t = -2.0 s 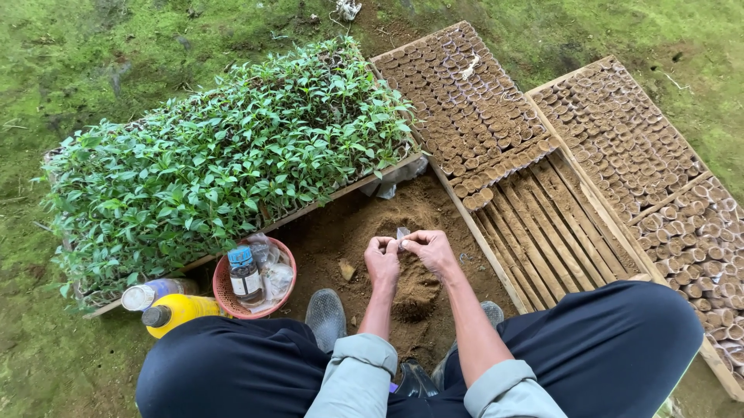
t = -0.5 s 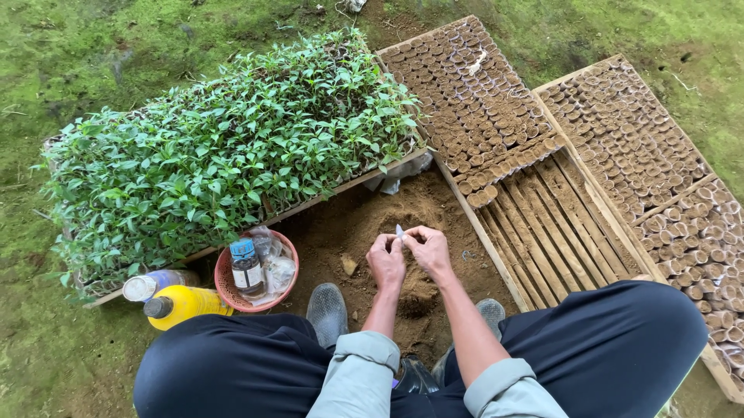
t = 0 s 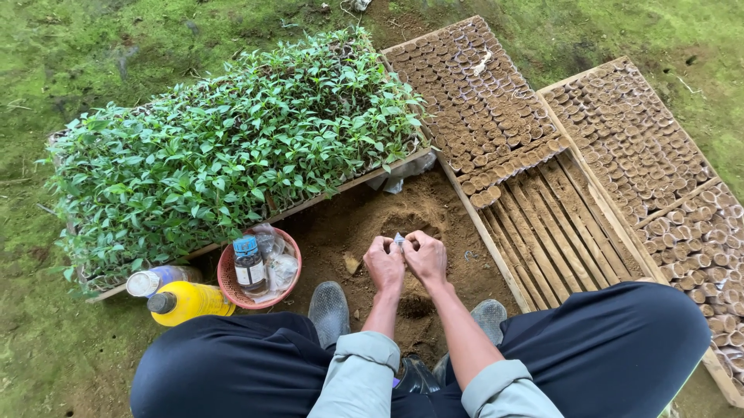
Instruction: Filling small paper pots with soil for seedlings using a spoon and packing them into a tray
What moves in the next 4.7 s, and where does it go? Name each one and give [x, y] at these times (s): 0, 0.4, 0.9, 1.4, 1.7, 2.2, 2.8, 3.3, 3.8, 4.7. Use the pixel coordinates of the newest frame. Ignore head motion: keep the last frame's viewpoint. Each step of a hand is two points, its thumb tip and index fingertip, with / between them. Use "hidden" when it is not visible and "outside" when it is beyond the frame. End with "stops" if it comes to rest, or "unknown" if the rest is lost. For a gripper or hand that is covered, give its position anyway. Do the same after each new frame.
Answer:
left hand: [396, 246]/[399, 244] [381, 249]/[383, 247] [379, 248]/[381, 248] [386, 249]/[385, 249] [386, 249]/[387, 249] [388, 249]/[389, 250] [390, 247]/[394, 247] [390, 246]/[393, 245] [394, 246]/[398, 245] [383, 240]/[381, 234]
right hand: [405, 243]/[405, 243] [393, 262]/[402, 240] [397, 272]/[394, 268] [391, 248]/[393, 251] [396, 252]/[397, 254] [399, 241]/[397, 241] [400, 241]/[397, 236] [403, 241]/[403, 239] [400, 247]/[402, 244] [397, 244]/[401, 242]

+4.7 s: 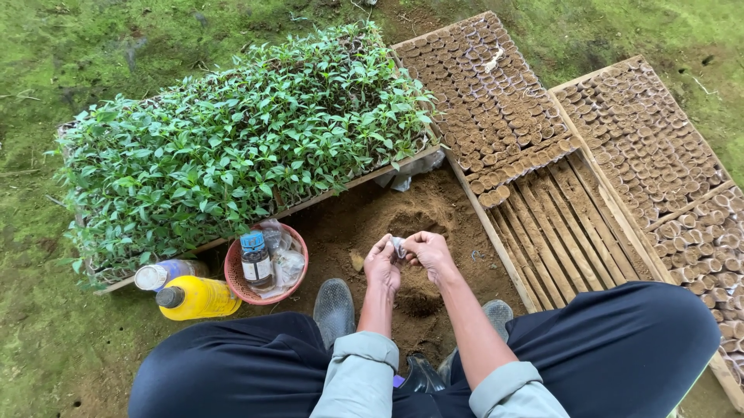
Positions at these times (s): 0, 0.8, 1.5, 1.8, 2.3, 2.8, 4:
right hand: [402, 245]/[406, 243] [408, 239]/[406, 238] [411, 246]/[401, 238] [410, 247]/[400, 239] [403, 257]/[401, 255] [410, 269]/[420, 250] [412, 235]/[409, 228]

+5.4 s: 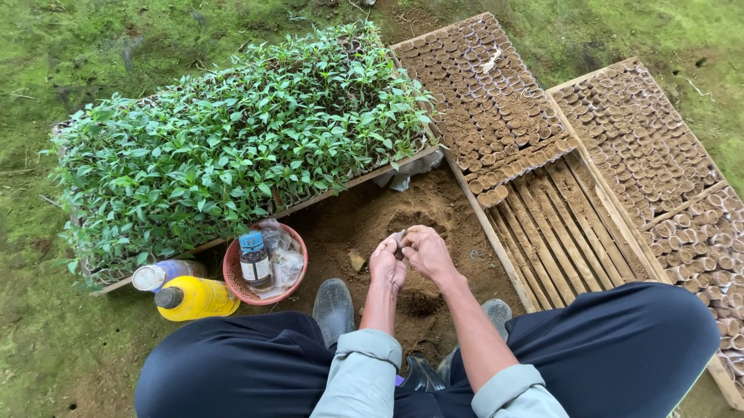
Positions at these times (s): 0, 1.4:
right hand: [406, 252]/[404, 250] [422, 241]/[423, 231]

